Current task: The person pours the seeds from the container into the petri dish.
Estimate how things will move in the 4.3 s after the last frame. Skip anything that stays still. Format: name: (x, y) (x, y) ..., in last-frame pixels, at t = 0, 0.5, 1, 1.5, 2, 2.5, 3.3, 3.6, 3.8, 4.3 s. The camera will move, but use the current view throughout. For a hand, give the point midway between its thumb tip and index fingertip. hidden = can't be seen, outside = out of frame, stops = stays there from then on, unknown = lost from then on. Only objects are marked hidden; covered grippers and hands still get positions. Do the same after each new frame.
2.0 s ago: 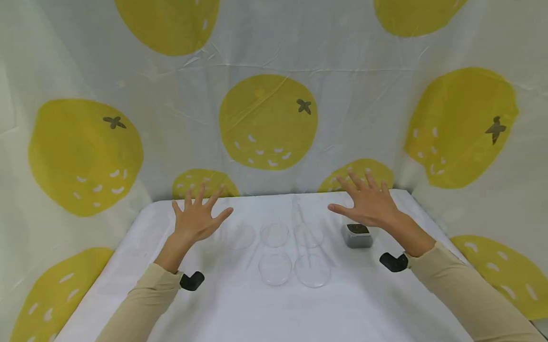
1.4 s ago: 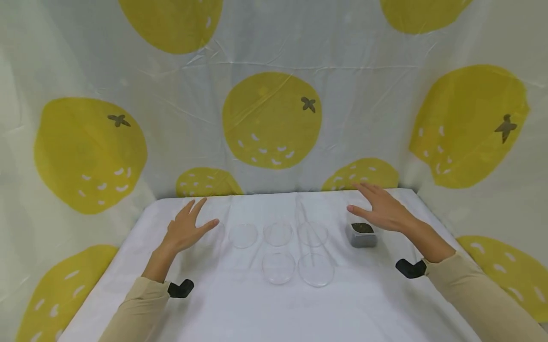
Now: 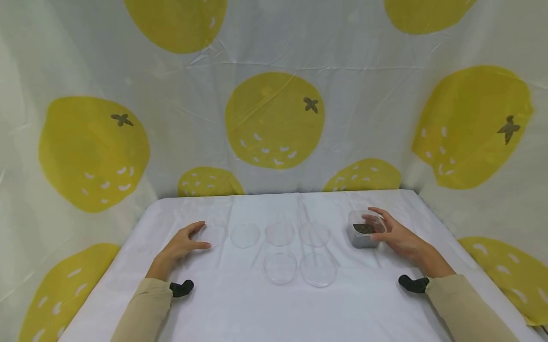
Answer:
clear square seed container: (364, 230) (363, 229) (352, 220) (332, 208) (315, 203) (305, 202) (287, 203) (282, 203) (279, 202) (268, 207)
right hand: (376, 223) (373, 222) (361, 211) (341, 202) (325, 195) (314, 194) (296, 194) (289, 194) (286, 194) (274, 198)

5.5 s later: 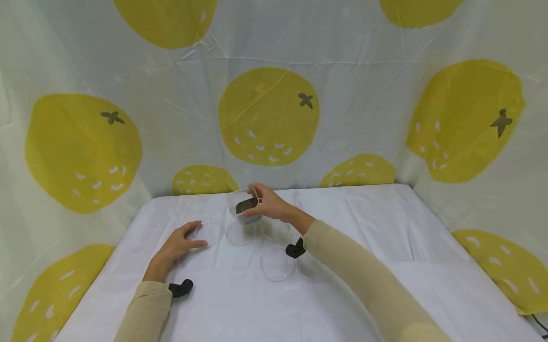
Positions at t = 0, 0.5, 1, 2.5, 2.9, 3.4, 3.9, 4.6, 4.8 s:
clear square seed container: (245, 206) (231, 205) (226, 207) (221, 211) (219, 213) stops
right hand: (249, 200) (236, 202) (230, 203) (219, 212) (218, 214) (216, 216) stops

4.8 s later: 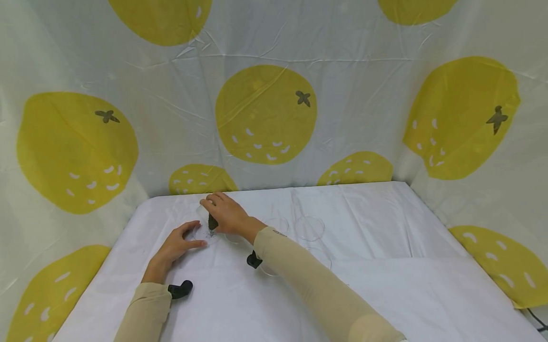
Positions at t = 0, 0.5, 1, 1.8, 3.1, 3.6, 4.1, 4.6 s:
clear square seed container: (213, 215) (213, 215) (213, 215) (217, 209) (219, 203) (223, 200) (227, 197) (234, 196)

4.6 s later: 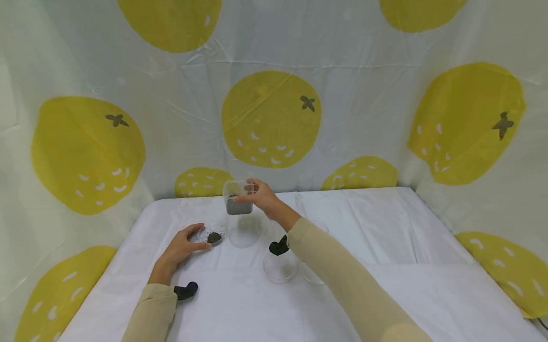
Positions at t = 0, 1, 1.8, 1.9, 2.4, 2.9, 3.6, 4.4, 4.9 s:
clear square seed container: (239, 199) (254, 194) (273, 194) (274, 194) (287, 193) (301, 195) (315, 197) (342, 202) (358, 207)
right hand: (245, 189) (261, 184) (280, 183) (281, 183) (294, 182) (307, 185) (323, 187) (350, 193) (367, 198)

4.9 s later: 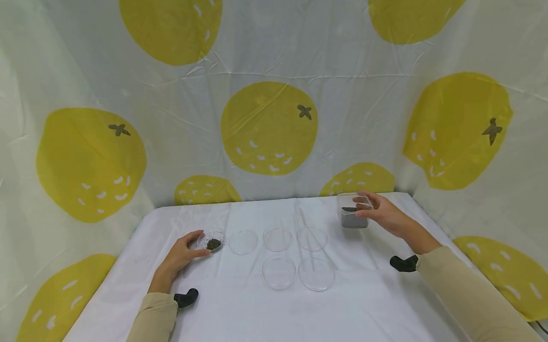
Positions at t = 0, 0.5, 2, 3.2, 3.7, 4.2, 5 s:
clear square seed container: (355, 211) (369, 220) (372, 227) stops
right hand: (364, 203) (378, 213) (382, 203) (319, 202) (303, 207) (282, 211) (256, 227)

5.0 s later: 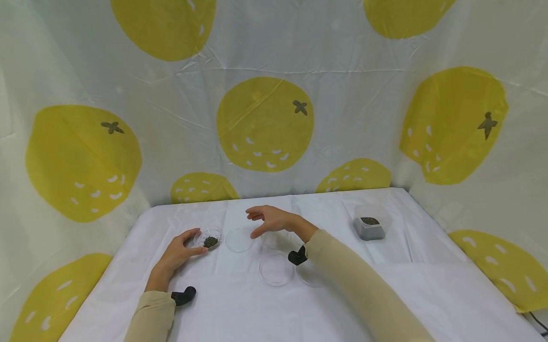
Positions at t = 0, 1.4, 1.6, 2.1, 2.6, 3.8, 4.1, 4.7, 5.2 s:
clear round petri dish lid: (239, 239) (236, 238) (234, 234) (225, 230) (217, 230) (211, 236) stops
right hand: (253, 224) (244, 234) (239, 230) (231, 227) (225, 228) (219, 238) (218, 236) stops

